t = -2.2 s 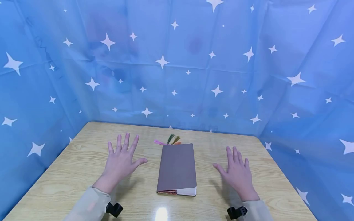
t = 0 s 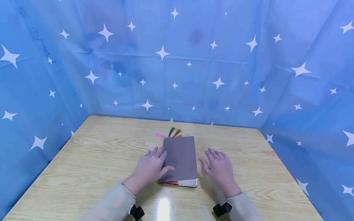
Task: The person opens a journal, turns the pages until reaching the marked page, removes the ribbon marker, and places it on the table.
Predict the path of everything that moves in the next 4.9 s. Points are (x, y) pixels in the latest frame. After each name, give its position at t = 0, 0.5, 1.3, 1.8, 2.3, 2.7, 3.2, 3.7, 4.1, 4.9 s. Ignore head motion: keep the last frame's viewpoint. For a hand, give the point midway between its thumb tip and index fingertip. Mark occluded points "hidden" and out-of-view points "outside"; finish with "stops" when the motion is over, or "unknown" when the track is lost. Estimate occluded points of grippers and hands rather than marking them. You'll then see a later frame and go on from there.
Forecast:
brown-covered journal: (178, 161) (178, 161) (179, 160) (178, 160) (177, 161) (172, 159) (165, 159) (163, 159) stops
left hand: (174, 160) (181, 169) (184, 173) (181, 164) (168, 159) (158, 158) (151, 164) (150, 167) (150, 169) (156, 172)
right hand: (207, 156) (203, 158) (200, 159) (198, 158) (194, 168) (194, 170) (193, 172) (193, 172) stops

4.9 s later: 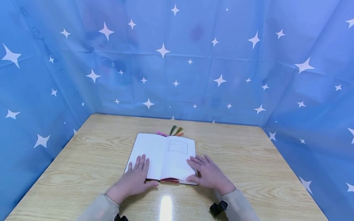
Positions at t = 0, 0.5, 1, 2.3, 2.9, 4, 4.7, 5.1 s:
left hand: (157, 170) (161, 168) (163, 166) (150, 158) (154, 163) (156, 169) (158, 170) (160, 169)
right hand: (191, 170) (188, 166) (188, 160) (190, 166) (191, 170) (191, 172) (188, 169) (186, 167)

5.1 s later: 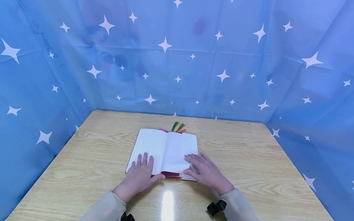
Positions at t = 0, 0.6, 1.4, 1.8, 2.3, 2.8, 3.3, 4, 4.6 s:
red bookmark with pink tassel: (170, 174) (170, 174) (170, 174) (170, 174) (170, 174) (172, 154) (172, 153) (177, 155) (187, 151)
left hand: (162, 166) (162, 162) (150, 155) (153, 157) (155, 163) stops
right hand: (188, 164) (187, 161) (188, 162) (188, 159) (186, 156) (183, 157) (182, 155) (188, 152) (199, 150)

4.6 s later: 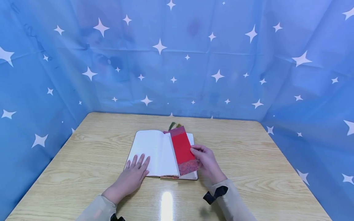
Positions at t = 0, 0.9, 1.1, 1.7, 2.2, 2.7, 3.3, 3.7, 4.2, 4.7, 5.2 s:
red bookmark with pink tassel: (183, 150) (202, 145) (205, 148) (207, 153) (208, 157) stops
right hand: (195, 149) (215, 147) (217, 149) (219, 155) (221, 158) (219, 157) (203, 157) (194, 161) (192, 164) (191, 160) (188, 157)

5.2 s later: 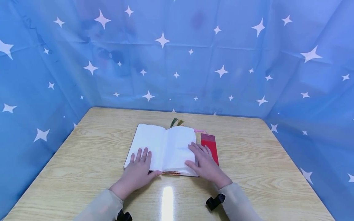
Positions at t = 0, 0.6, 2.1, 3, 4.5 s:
left hand: (160, 162) (163, 160) (158, 154) (158, 161) (163, 161)
right hand: (191, 155) (190, 151) (194, 159) (194, 164) (187, 157)

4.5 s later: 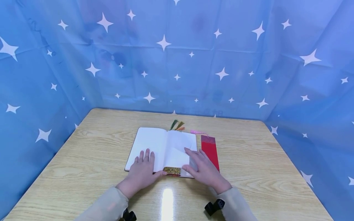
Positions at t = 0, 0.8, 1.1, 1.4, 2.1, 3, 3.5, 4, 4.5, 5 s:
yellow bookmark with patterned ends: (172, 171) (172, 171) (172, 171) (172, 171) (172, 171) (172, 171) (171, 153) (170, 153) (174, 153) (179, 154)
left hand: (163, 162) (163, 158) (157, 154) (151, 155) (159, 158) (157, 162) unknown
right hand: (188, 158) (190, 155) (189, 156) (189, 156) (188, 154) (186, 151) (185, 150) (183, 154) (185, 152) (189, 151)

